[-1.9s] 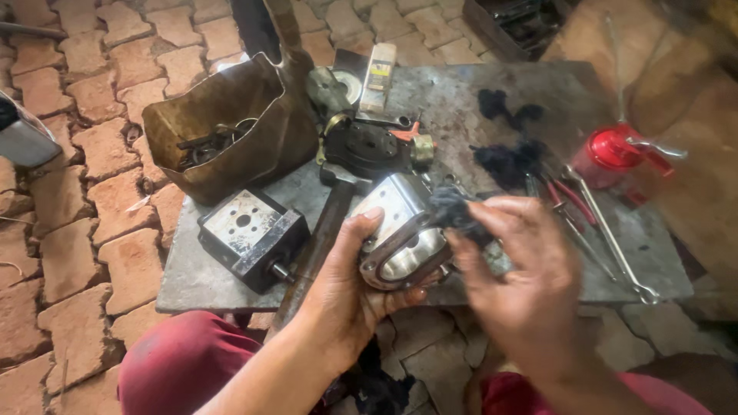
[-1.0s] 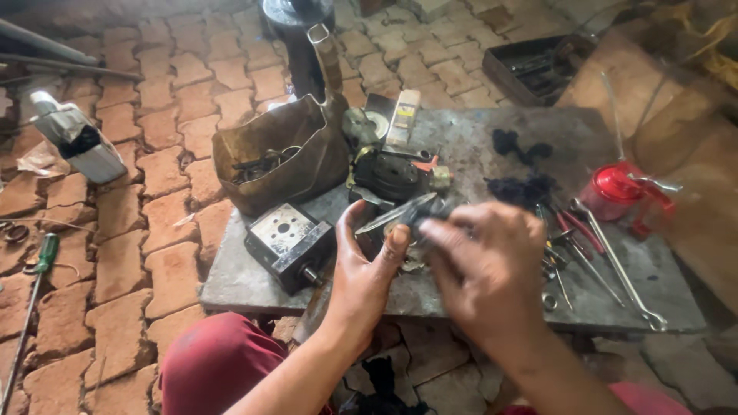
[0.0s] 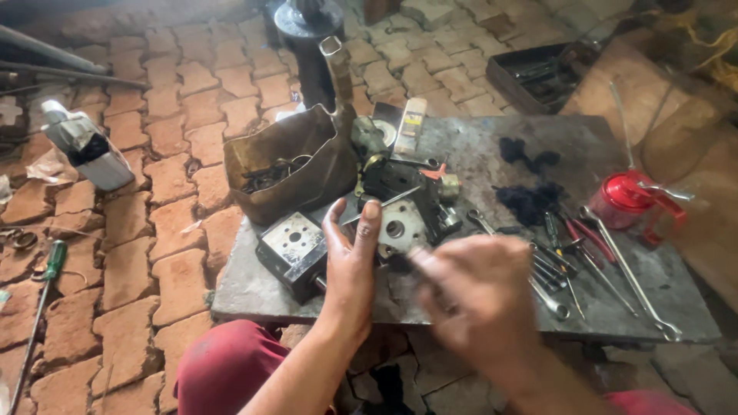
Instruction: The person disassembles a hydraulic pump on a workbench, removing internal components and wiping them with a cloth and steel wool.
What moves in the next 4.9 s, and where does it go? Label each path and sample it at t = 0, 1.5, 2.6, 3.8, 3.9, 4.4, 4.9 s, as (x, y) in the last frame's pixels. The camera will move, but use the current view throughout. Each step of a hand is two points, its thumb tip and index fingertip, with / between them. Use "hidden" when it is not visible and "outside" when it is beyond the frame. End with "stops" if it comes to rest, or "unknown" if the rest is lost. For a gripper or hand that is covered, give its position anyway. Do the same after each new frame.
metal pump housing with oval bore: (393, 227) (396, 241) (424, 232) (398, 209) (396, 208) (400, 205) (405, 214)
dark wiping cloth: hidden (433, 222) (473, 207) (444, 208) (434, 210) (445, 215) (435, 221)
left hand: (367, 209)/(350, 198) (344, 215)/(411, 216) (372, 213)/(421, 216) (370, 202)/(400, 194) (364, 204)/(394, 196) (385, 210)/(382, 194) (394, 219)/(387, 199)
right hand: (423, 275)/(422, 250) (458, 264)/(446, 228) (489, 247)/(488, 210) (437, 242)/(446, 217) (439, 248)/(437, 219) (437, 259)/(424, 211) (424, 264)/(421, 244)

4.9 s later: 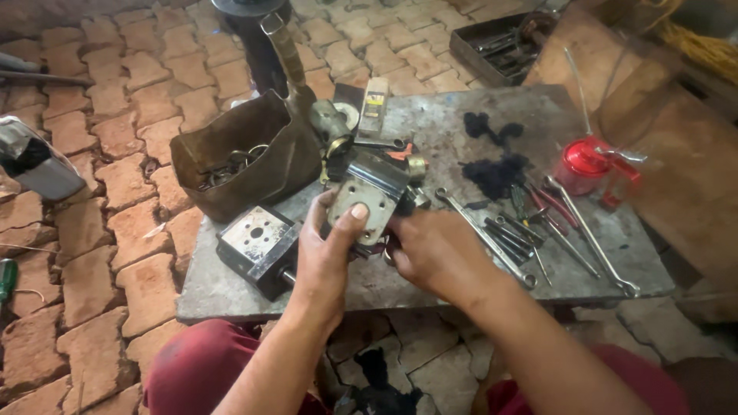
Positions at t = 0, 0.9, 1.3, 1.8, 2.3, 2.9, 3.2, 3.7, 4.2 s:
metal pump housing with oval bore: (370, 202) (374, 209) (348, 197) (369, 202) (356, 201) (352, 201) (346, 192) (362, 207) (381, 226)
dark wiping cloth: (404, 207) (385, 215) (375, 219) (376, 224) (377, 227) (379, 231) (380, 233) (425, 238) (402, 273)
left hand: (357, 208)/(352, 188) (360, 213)/(358, 198) (330, 201)/(344, 181) (355, 210)/(343, 183) (339, 203)/(339, 186) (334, 200)/(341, 188) (309, 191)/(348, 189) (331, 223)/(356, 182) (369, 245)/(350, 171)
right hand: (396, 252)/(391, 232) (392, 258)/(392, 247) (380, 270)/(367, 236) (394, 250)/(396, 231) (394, 266)/(375, 233) (367, 280)/(358, 246) (402, 237)/(398, 235) (442, 217)/(439, 210) (382, 274)/(373, 260)

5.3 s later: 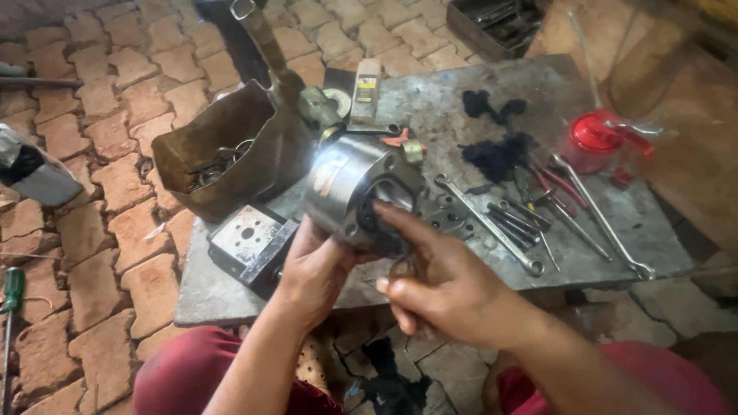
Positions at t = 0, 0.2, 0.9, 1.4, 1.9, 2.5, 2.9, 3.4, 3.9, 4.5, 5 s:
metal pump housing with oval bore: (360, 193) (361, 208) (357, 210) (374, 229) (404, 230) (410, 264) (386, 245) (373, 240) (349, 237) (352, 252) (340, 245)
dark wiping cloth: (376, 221) (384, 231) (390, 242) (390, 226) (390, 211) (419, 267) (420, 233) (416, 222) (476, 213) (522, 235) (497, 233)
left hand: (345, 226)/(350, 192) (346, 241)/(341, 190) (343, 245)/(331, 181) (355, 247)/(312, 162) (369, 253)/(314, 180) (406, 319)/(354, 204) (399, 289)/(338, 201) (397, 270)/(321, 203) (379, 268)/(297, 202) (371, 283)/(309, 209) (351, 283)/(293, 211)
right hand: (386, 287)/(370, 208) (376, 288)/(360, 234) (402, 282)/(400, 242) (382, 285)/(372, 283) (455, 257)/(407, 262) (469, 236)/(429, 241) (391, 324)/(398, 205) (394, 301)/(406, 203) (447, 259)/(446, 207) (500, 261)/(515, 231) (485, 255)/(496, 214)

